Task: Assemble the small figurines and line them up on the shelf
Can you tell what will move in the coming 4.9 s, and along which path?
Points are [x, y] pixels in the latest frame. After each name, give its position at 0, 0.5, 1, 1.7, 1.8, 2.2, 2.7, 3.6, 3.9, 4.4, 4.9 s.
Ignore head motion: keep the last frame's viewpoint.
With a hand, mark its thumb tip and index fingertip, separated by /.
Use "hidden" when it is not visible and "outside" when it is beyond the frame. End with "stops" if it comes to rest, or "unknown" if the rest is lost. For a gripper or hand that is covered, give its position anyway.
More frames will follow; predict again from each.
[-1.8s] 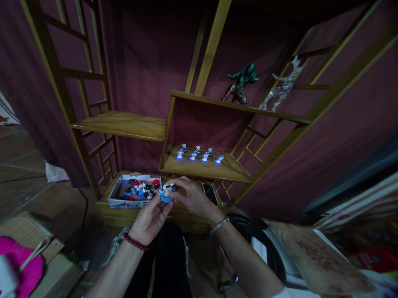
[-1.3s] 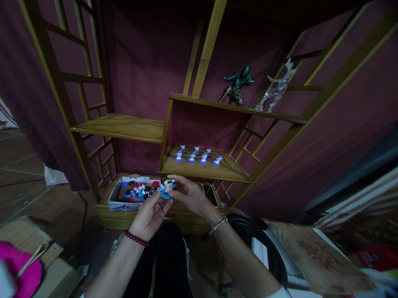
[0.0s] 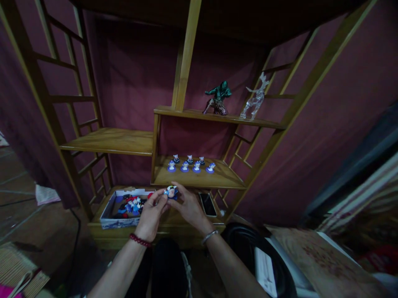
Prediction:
blue and white cartoon figurine: [171, 192] [178, 191] [184, 188] [180, 186] [179, 187] [175, 188] [176, 189] [183, 186] [189, 186] [197, 186] [193, 186]
left hand: [169, 197]/[168, 191] [179, 193]/[177, 189] [186, 193]/[182, 186] [180, 194]/[176, 184] [179, 194]/[175, 183] [176, 196]/[173, 185] [175, 197]/[174, 187] [183, 193]/[181, 184] [188, 192]/[186, 184] [196, 190]/[194, 186] [189, 191]/[190, 189]
right hand: [170, 202]/[171, 184] [179, 193]/[178, 183] [185, 189]/[183, 185] [181, 188]/[180, 183] [180, 189]/[178, 184] [177, 189]/[174, 185] [175, 190]/[172, 187] [183, 194]/[181, 182] [186, 194]/[185, 186] [195, 193]/[195, 187] [191, 194]/[190, 187]

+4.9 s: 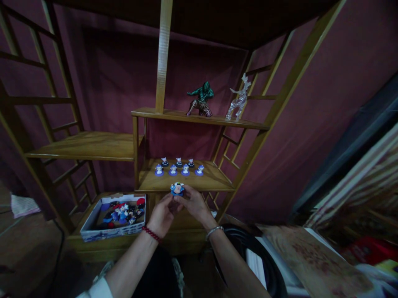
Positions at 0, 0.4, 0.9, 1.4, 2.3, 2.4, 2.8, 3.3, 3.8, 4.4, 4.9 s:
blue and white cartoon figurine: [178, 190] [166, 195] [155, 197] [154, 199] [166, 193] [166, 193] [167, 193] [174, 193] [186, 191] [194, 188] [205, 182]
left hand: [174, 195]/[175, 193] [162, 199]/[162, 197] [152, 201]/[151, 196] [148, 203]/[149, 199] [161, 199]/[160, 196] [161, 200]/[161, 196] [162, 199]/[162, 195] [170, 197]/[168, 196] [182, 195]/[181, 194] [193, 191]/[192, 192] [200, 188]/[202, 185]
right hand: [175, 198]/[175, 191] [164, 204]/[166, 199] [156, 199]/[155, 193] [153, 201]/[151, 194] [163, 203]/[166, 184] [163, 202]/[167, 184] [166, 199]/[165, 192] [171, 200]/[171, 193] [182, 199]/[183, 192] [192, 195]/[192, 186] [201, 188]/[203, 183]

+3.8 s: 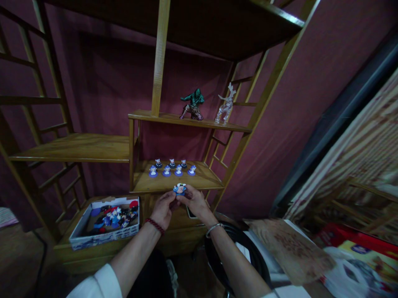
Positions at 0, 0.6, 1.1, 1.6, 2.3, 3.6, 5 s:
blue and white cartoon figurine: [180, 190] [189, 187] [198, 181] [204, 176] [206, 171] [198, 163] [197, 164]
left hand: [177, 194]/[176, 193] [187, 189]/[186, 190] [193, 186]/[195, 183] [196, 186]/[201, 180] [196, 187]/[202, 183] stops
right hand: [177, 198]/[178, 191] [186, 193]/[186, 185] [195, 186]/[196, 182] [200, 181]/[202, 177] [202, 175]/[204, 171] [196, 167]/[197, 163] [196, 167]/[197, 164]

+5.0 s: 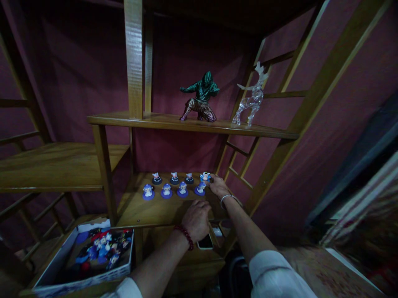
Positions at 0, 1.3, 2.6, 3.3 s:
left hand: [207, 215]/[214, 212] [207, 217]/[214, 213] [203, 267]/[212, 252] [147, 294]/[157, 283]

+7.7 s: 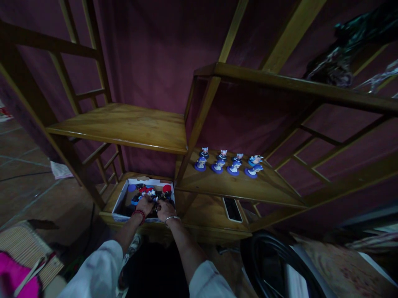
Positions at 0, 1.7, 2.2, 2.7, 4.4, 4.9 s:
red-capped figurine: [144, 190] [145, 192] [151, 188] stops
left hand: [152, 203]/[152, 202] [151, 206]/[156, 199] [149, 207]/[153, 204] [141, 204]/[147, 206] [146, 209]/[151, 205] [147, 205]/[152, 200]
right hand: [159, 209]/[156, 203] [162, 200]/[163, 200] [162, 201]/[163, 199] [161, 201]/[161, 197] stops

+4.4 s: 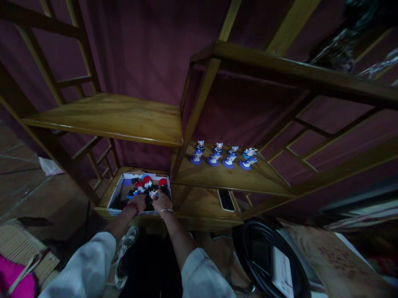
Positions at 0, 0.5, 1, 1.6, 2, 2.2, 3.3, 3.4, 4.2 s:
left hand: [143, 203]/[147, 199] [144, 199]/[148, 194] [145, 185]/[147, 180] stops
right hand: [155, 196]/[155, 194] [156, 195]/[156, 193] [156, 195]/[156, 193] [156, 195]/[157, 192] [156, 194]/[157, 193] [157, 195]/[156, 193] [157, 194]/[158, 191] [157, 194]/[158, 191] [159, 194]/[158, 186]

